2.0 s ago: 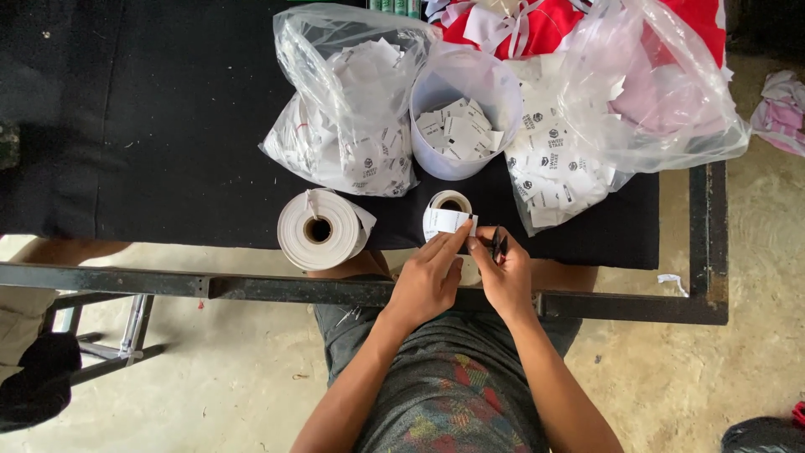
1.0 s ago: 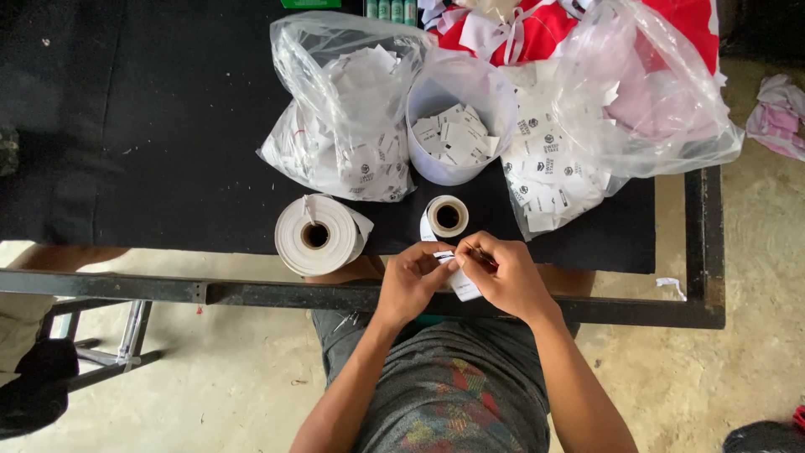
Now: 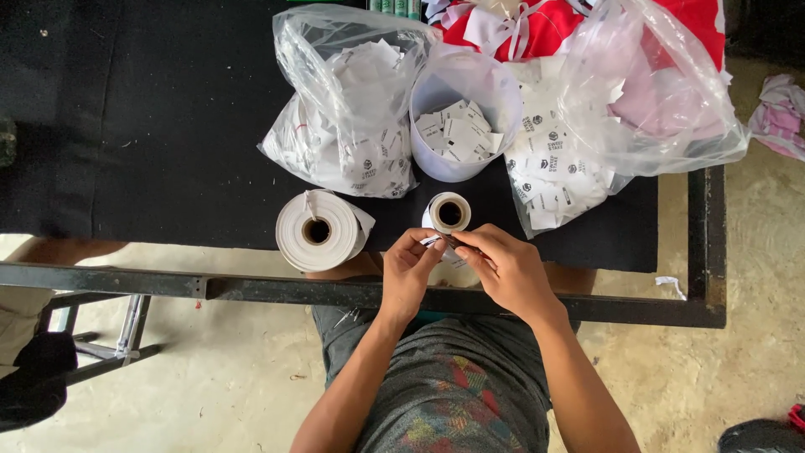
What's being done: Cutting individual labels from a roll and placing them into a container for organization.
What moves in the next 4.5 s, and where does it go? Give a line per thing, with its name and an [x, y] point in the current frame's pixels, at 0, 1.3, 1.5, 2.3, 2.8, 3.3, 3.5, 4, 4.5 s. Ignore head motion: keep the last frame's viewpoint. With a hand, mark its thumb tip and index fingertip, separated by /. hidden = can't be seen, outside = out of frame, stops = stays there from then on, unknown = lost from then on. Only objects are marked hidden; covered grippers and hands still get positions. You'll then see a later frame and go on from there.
black and red thread snips: [463, 244] [464, 248] [464, 248] [464, 249] [476, 255] [493, 252] [500, 251] [494, 258] [502, 263]
left hand: [443, 241]/[440, 237] [447, 245]/[446, 239] [447, 245]/[446, 239] [448, 245]/[449, 240] [443, 255]/[442, 220] [445, 254]/[449, 229] [446, 255]/[450, 228] [453, 262]/[459, 236] [459, 237]/[466, 230]
right hand: [460, 249]/[451, 236] [460, 246]/[452, 238] [460, 246]/[452, 239] [461, 248]/[453, 244] [455, 255]/[452, 243] [462, 249]/[463, 247] [471, 239]/[470, 241] [469, 247]/[465, 250] [488, 245]/[482, 251]

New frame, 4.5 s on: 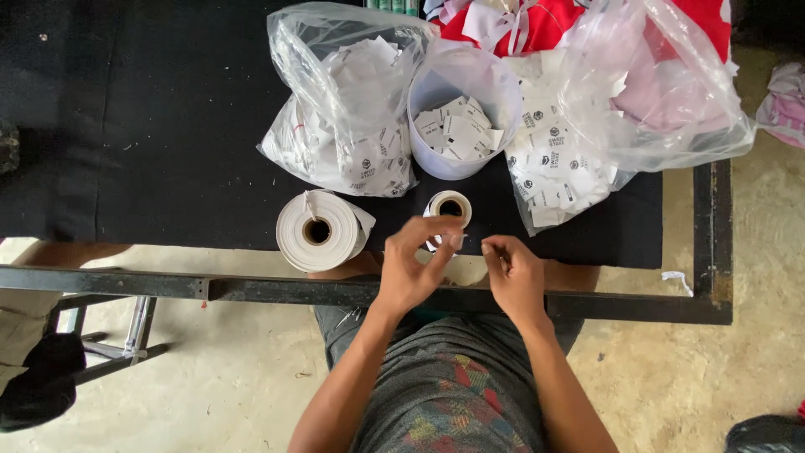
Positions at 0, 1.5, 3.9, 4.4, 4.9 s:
black and red thread snips: [503, 260] [481, 252] [443, 257] stops
left hand: [459, 236]/[466, 228] [447, 252]/[453, 241] [439, 235]/[428, 255] stops
right hand: [489, 243]/[483, 248] [472, 266]/[483, 232] outside outside outside

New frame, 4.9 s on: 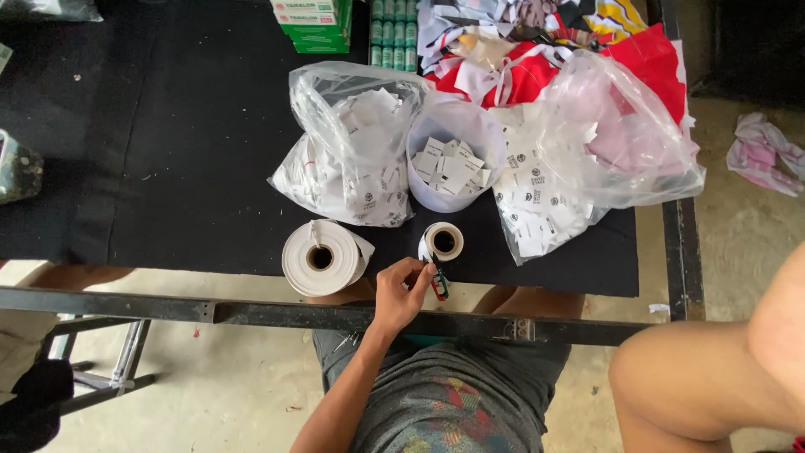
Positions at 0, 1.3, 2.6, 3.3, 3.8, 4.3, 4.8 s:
black and red thread snips: [439, 283] [469, 277] [457, 289] [470, 291] [494, 273] [479, 285] [477, 280]
left hand: [433, 262]/[429, 278] [459, 268]/[458, 289] [414, 259]/[420, 258] [436, 280]/[438, 277] [418, 271]/[415, 283] [439, 265]/[438, 270] [445, 266]/[444, 272]
right hand: outside [464, 286]/[460, 259] [448, 295]/[448, 275] [456, 290]/[452, 280] [467, 273]/[470, 270] [451, 279]/[455, 275] [446, 273]/[446, 272]

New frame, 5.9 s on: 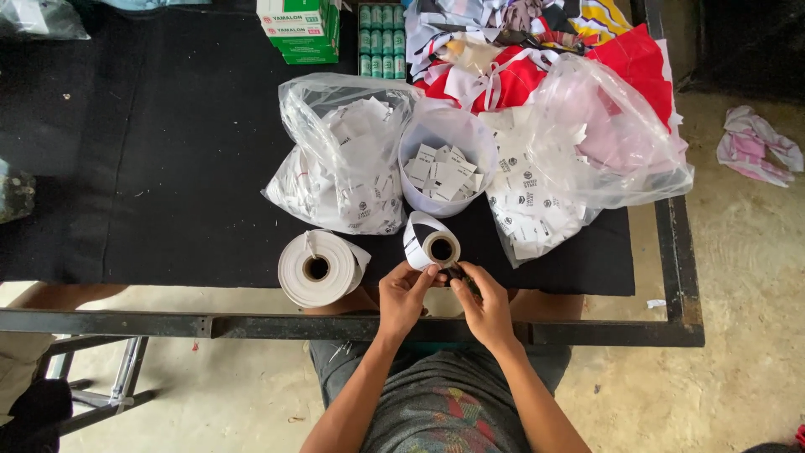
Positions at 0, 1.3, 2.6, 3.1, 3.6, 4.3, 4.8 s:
black and red thread snips: [462, 277] [454, 281] [471, 285] [477, 287] [447, 301] [457, 297] [448, 300]
left hand: [435, 266]/[435, 263] [441, 269]/[441, 268] [441, 274]/[439, 272] [450, 289]/[447, 278] [436, 267]/[432, 250] [430, 269]/[425, 249] [429, 274]/[429, 251]
right hand: [454, 279]/[454, 261] [449, 281]/[443, 271] [453, 281]/[453, 275] [452, 284]/[450, 292] [431, 299]/[433, 310] [435, 293]/[436, 297] [437, 301]/[432, 304]

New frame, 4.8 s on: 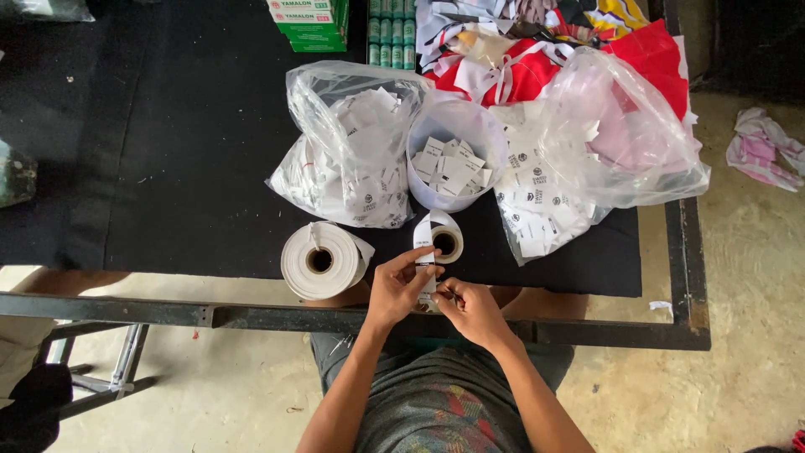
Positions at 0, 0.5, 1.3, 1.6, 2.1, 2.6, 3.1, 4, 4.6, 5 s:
black and red thread snips: [453, 297] [480, 287] [465, 279] [462, 275] [460, 274] [460, 274] [460, 274] [459, 275] [459, 277] [465, 273]
left hand: [434, 271]/[435, 248] [428, 265]/[429, 246] [443, 274]/[440, 253] [443, 274]/[442, 261] [444, 278]/[449, 264] [445, 278]/[449, 266] [442, 277]/[448, 266] [442, 277]/[448, 267] [442, 278]/[448, 267] [434, 276]/[445, 261]
right hand: [441, 298]/[436, 301] [461, 287]/[461, 288] [450, 293]/[447, 276] [450, 280]/[444, 265] stops

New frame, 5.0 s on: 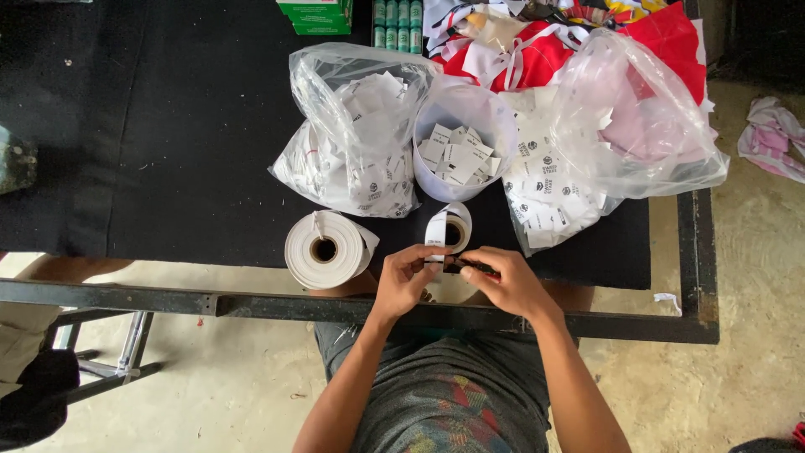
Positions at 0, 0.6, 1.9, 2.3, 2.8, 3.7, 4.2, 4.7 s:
small white label roll: [450, 230] [448, 233] [450, 234] [456, 229] [469, 223] [470, 224] [470, 228] [485, 222]
black and red thread snips: [472, 264] [476, 271] [487, 259] [466, 256] [482, 256] [467, 262] [481, 256] [492, 254]
left hand: [440, 267]/[452, 252] [429, 266]/[443, 241] [421, 252]/[425, 252] [412, 245]/[418, 246] [433, 259]/[429, 250] [443, 259]/[443, 246] [418, 263]/[431, 265] [431, 294]/[445, 297]
right hand: [459, 272]/[453, 261] [450, 274]/[453, 274] [466, 256]/[459, 239] [462, 259]/[455, 234] [473, 254]/[468, 227] [461, 268]/[456, 256] [469, 253]/[468, 232] [490, 251]/[481, 214]

